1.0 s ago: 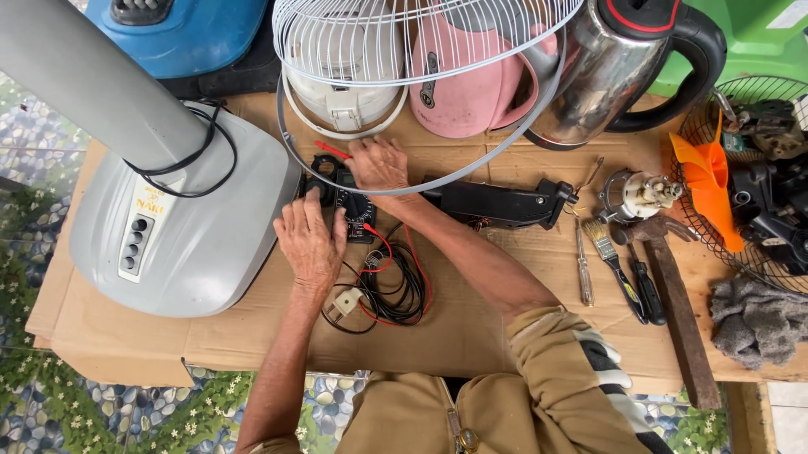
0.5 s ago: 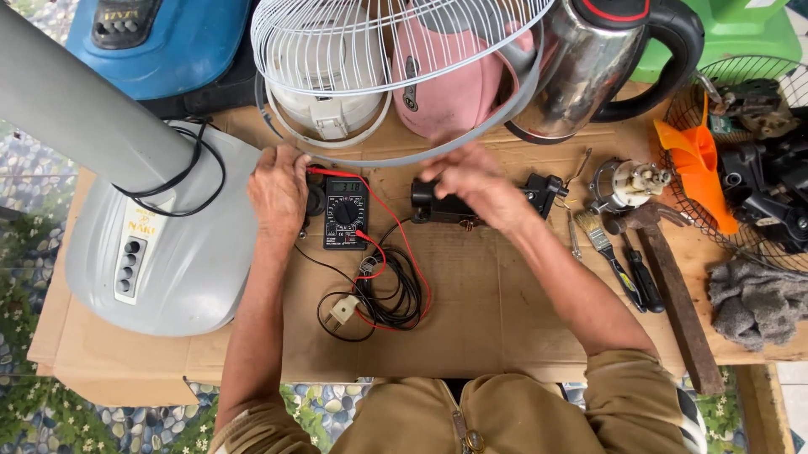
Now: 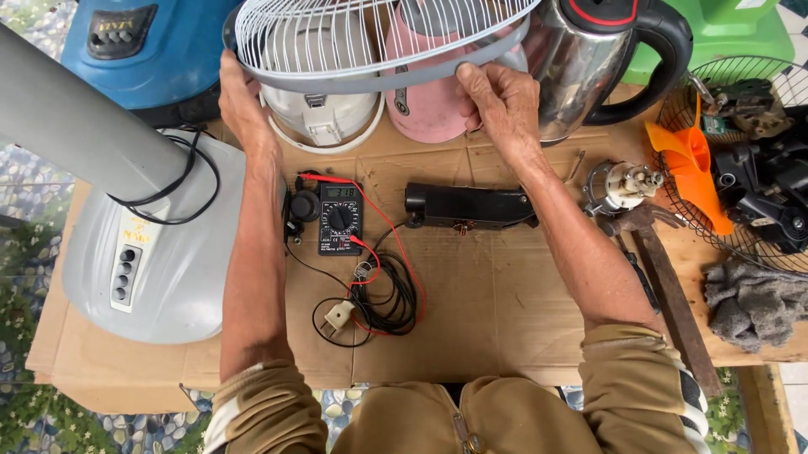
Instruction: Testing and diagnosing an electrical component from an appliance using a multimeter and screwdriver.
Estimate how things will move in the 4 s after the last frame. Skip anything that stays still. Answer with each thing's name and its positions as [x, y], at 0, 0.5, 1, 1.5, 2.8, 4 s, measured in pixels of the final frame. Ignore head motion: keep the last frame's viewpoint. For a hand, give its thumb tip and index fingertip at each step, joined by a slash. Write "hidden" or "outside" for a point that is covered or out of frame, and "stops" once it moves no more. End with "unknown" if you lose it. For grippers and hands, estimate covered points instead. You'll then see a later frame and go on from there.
white wire fan guard with gray rim: [379, 38] [389, 40] [371, 59] stops
left hand: [225, 58]/[215, 51] [229, 78]/[243, 79] [226, 91]/[247, 94] [332, 218]/[313, 210] [333, 235]/[332, 215] [310, 221]/[321, 202]
right hand: [463, 69]/[461, 100] [472, 65]/[478, 97] [501, 85]/[496, 94] [374, 218]/[365, 215] [358, 215]/[349, 189] [336, 222]/[349, 219]

